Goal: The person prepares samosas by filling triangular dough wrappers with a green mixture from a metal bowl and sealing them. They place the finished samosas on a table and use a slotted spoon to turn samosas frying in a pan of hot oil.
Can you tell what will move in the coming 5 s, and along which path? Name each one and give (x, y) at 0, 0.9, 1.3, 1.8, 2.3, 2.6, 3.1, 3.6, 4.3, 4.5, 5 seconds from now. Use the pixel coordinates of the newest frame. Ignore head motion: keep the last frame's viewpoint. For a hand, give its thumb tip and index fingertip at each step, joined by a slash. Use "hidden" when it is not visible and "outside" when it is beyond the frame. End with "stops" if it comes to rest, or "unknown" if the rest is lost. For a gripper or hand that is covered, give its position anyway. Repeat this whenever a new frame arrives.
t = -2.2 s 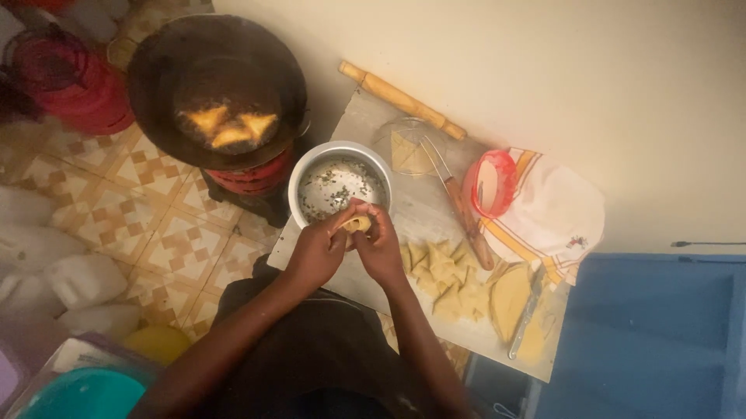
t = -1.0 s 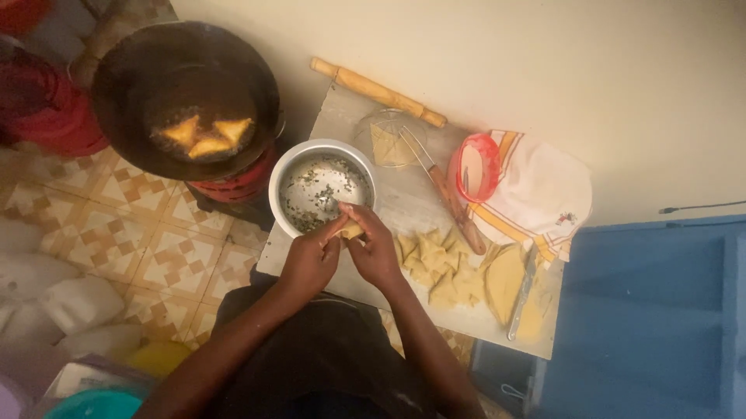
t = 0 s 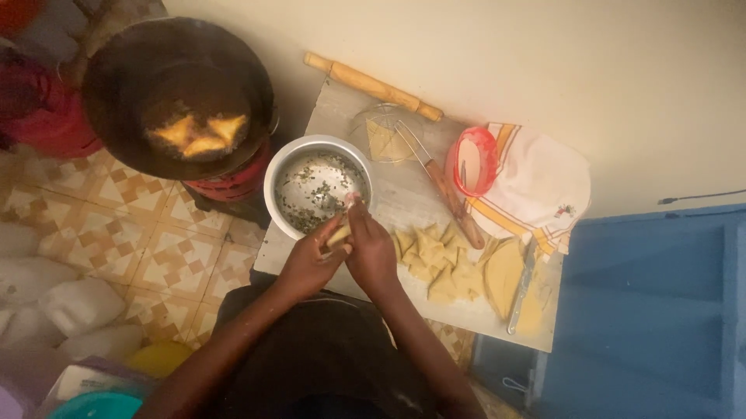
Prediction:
wire skimmer with wooden handle: (431, 168) (431, 168) (431, 168) (431, 168) (431, 168) (434, 167) (427, 165) (401, 123) (238, 112) (221, 132) (222, 154)
raw filled samosa: (339, 235) (343, 235) (353, 241) (379, 252) (455, 263) (452, 266) hidden hidden hidden hidden hidden
golden fried samosa: (176, 132) (176, 132) (176, 132) (176, 132) (176, 132) (176, 132) (176, 132) (176, 132) (176, 132) (161, 122) (172, 111)
left hand: (347, 247)/(339, 210) (346, 259)/(347, 219) (353, 254)/(355, 231) (378, 263)/(383, 247) (396, 264)/(395, 248) (327, 272)/(330, 256) (279, 290)/(281, 277) (212, 294)/(211, 284) (131, 325)/(134, 314) (126, 326)/(123, 311) (180, 320)/(176, 311)
right hand: (349, 232)/(350, 203) (345, 248)/(351, 224) (350, 253)/(357, 224) (375, 265)/(389, 237) (455, 266)/(462, 258) (476, 259)/(485, 249) (463, 234)/(476, 223) (411, 236)/(410, 224) (258, 155)/(267, 163) (250, 163)/(256, 178) (255, 181)/(246, 197)

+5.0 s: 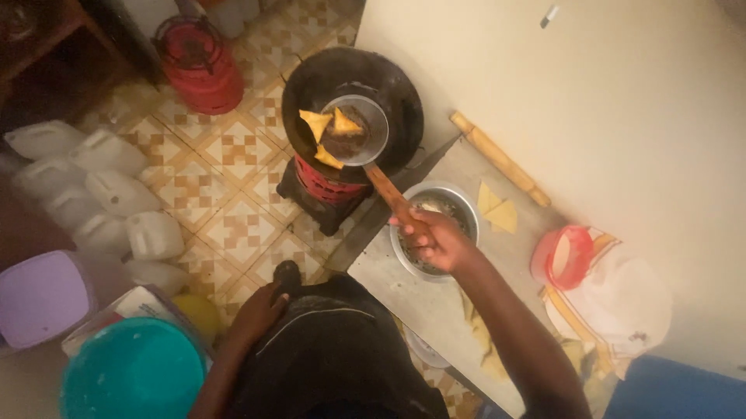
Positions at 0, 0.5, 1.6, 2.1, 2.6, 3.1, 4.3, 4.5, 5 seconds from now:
wire skimmer with wooden handle: (373, 172) (384, 161) (382, 186) (420, 147) (397, 153) (402, 163) (383, 170) (385, 166) (503, 185)
golden fried samosa: (345, 123) (347, 122) (369, 134) stops
golden fried samosa: (315, 122) (315, 122) (315, 122) (315, 122) (315, 122) (315, 122) (336, 105) (362, 113) (362, 113)
left hand: (287, 295)/(279, 285) (288, 297)/(281, 285) (289, 298)/(278, 287) (280, 300)/(271, 290) (273, 306)/(264, 297) (279, 303)/(272, 295) (285, 307)/(282, 300) (287, 310)/(283, 299) (306, 306)/(300, 298)
right hand: (413, 210)/(396, 218) (420, 220)/(404, 230) (414, 285)/(421, 265) (434, 222)/(434, 244) (421, 233)/(429, 256) (424, 240)/(424, 261) (408, 255)/(417, 241) (412, 266)/(424, 245) (492, 297)/(480, 296)

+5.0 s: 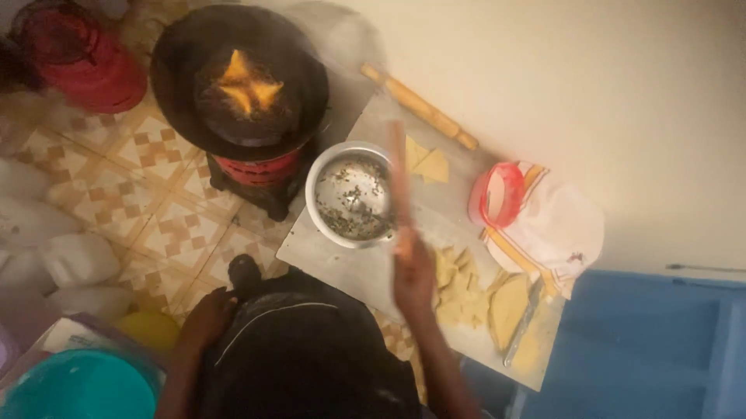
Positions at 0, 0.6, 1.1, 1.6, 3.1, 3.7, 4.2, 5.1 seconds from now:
wire skimmer with wooden handle: (395, 128) (463, 188) stops
triangular dough wrapper: hidden hidden hidden (434, 156) (342, 258) (299, 211) (312, 216) (307, 219)
metal bowl of green filling: (356, 194) (356, 194) (356, 194) (356, 194) (356, 194) (356, 194) (363, 207) (368, 214)
small metal spoon: (382, 219) (382, 219) (382, 219) (382, 219) (382, 219) (371, 213) (401, 193) (400, 205)
left hand: (234, 298)/(230, 292) (280, 303)/(280, 295) (274, 310)/(280, 300) (265, 312)/(265, 304) (338, 223)/(356, 222) (287, 176)/(308, 174) (295, 183)/(319, 182) (302, 180)/(330, 186)
right hand: (402, 249)/(397, 250) (474, 272)/(485, 259) (487, 260)/(483, 258) (471, 157)/(471, 164) (365, 254)/(374, 231) (377, 218)/(384, 219) (408, 209)/(405, 202) (394, 226)/(393, 221)

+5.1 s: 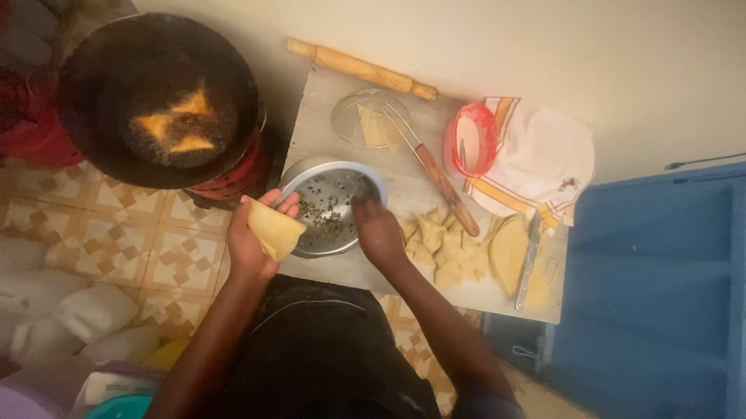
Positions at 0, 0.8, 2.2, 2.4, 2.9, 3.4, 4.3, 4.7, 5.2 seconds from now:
triangular dough wrapper: (274, 229) (267, 233) (258, 220) (249, 214) (256, 217) (287, 243) (279, 223) (286, 215) (291, 210)
metal bowl of green filling: (331, 208) (330, 212) (306, 190) stops
small metal spoon: (361, 190) hidden (304, 231) (304, 228) (325, 227) (341, 226) (340, 223) stops
left hand: (244, 198)/(279, 194) (235, 196)/(275, 196) (230, 205)/(250, 185) (222, 205)/(241, 185) (224, 204)/(238, 203) (268, 215)/(294, 216) (280, 234)/(262, 186) (281, 235)/(267, 176) (283, 230)/(282, 176)
right hand: (360, 215)/(360, 207) (356, 220)/(348, 209) (320, 242)/(317, 238) (328, 243)/(320, 238) (344, 243)/(335, 240) (358, 240)/(351, 238) (355, 236)/(346, 231) stops

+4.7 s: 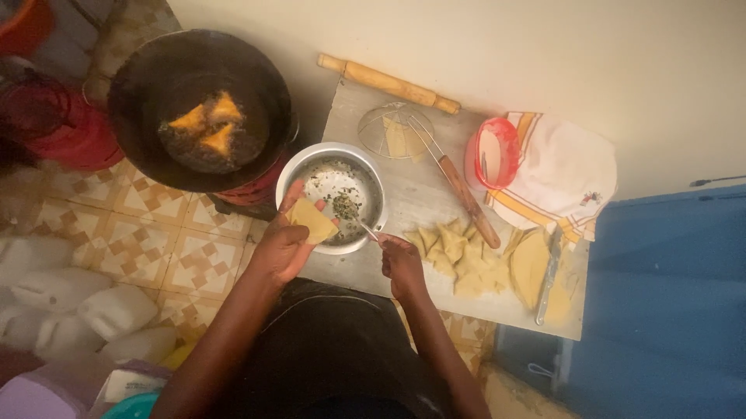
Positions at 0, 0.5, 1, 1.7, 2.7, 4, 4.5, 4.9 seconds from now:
triangular dough wrapper: (311, 221) (317, 217) (323, 210) (325, 213) (340, 204) (343, 211) (320, 205) (298, 211)
small metal spoon: (366, 228) (368, 227) (368, 229) (378, 226) (374, 236) (371, 228) (348, 216) (356, 204)
left hand: (310, 239)/(298, 183) (313, 235)/(312, 183) (312, 233)/(306, 197) (317, 206)/(319, 195) (337, 199)/(336, 192) (300, 174)/(320, 171) (301, 181)/(310, 184) (267, 193)/(281, 199)
right hand: (382, 242)/(372, 237) (384, 242)/(376, 237) (384, 244)/(375, 237) (397, 244)/(386, 236) (396, 250)/(387, 247) (382, 235)/(370, 228) (372, 238)/(372, 236) (386, 227)/(387, 226)

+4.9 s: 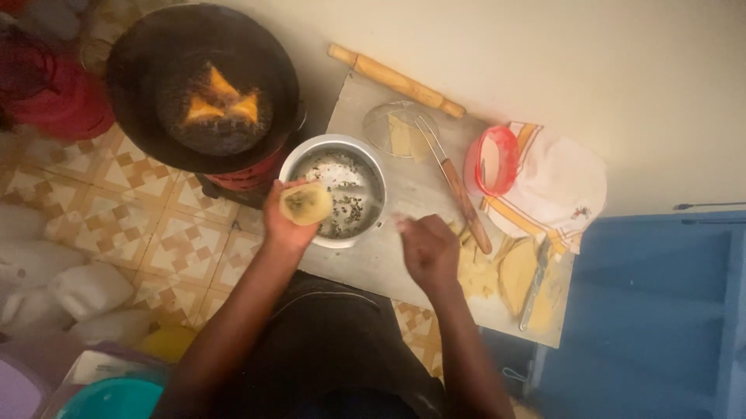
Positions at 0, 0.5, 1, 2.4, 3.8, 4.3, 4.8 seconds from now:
triangular dough wrapper: (305, 204) (283, 222) (275, 221) (320, 215) (317, 229) (380, 246) (420, 261)
small metal spoon: (371, 203) (372, 210) (354, 235) (355, 228) hidden (351, 219) (351, 219)
left hand: (276, 182)/(290, 190) (258, 205)/(266, 204) (257, 205)/(267, 196) (308, 181)/(316, 192) (310, 184)/(342, 181) (369, 241)/(379, 232) (407, 250)/(422, 237)
right hand: (399, 228)/(399, 227) (390, 215)/(389, 217) (382, 236)/(375, 235) (384, 237)/(380, 233) (322, 236)/(333, 201) (380, 248)/(391, 233) (410, 256)/(422, 241)

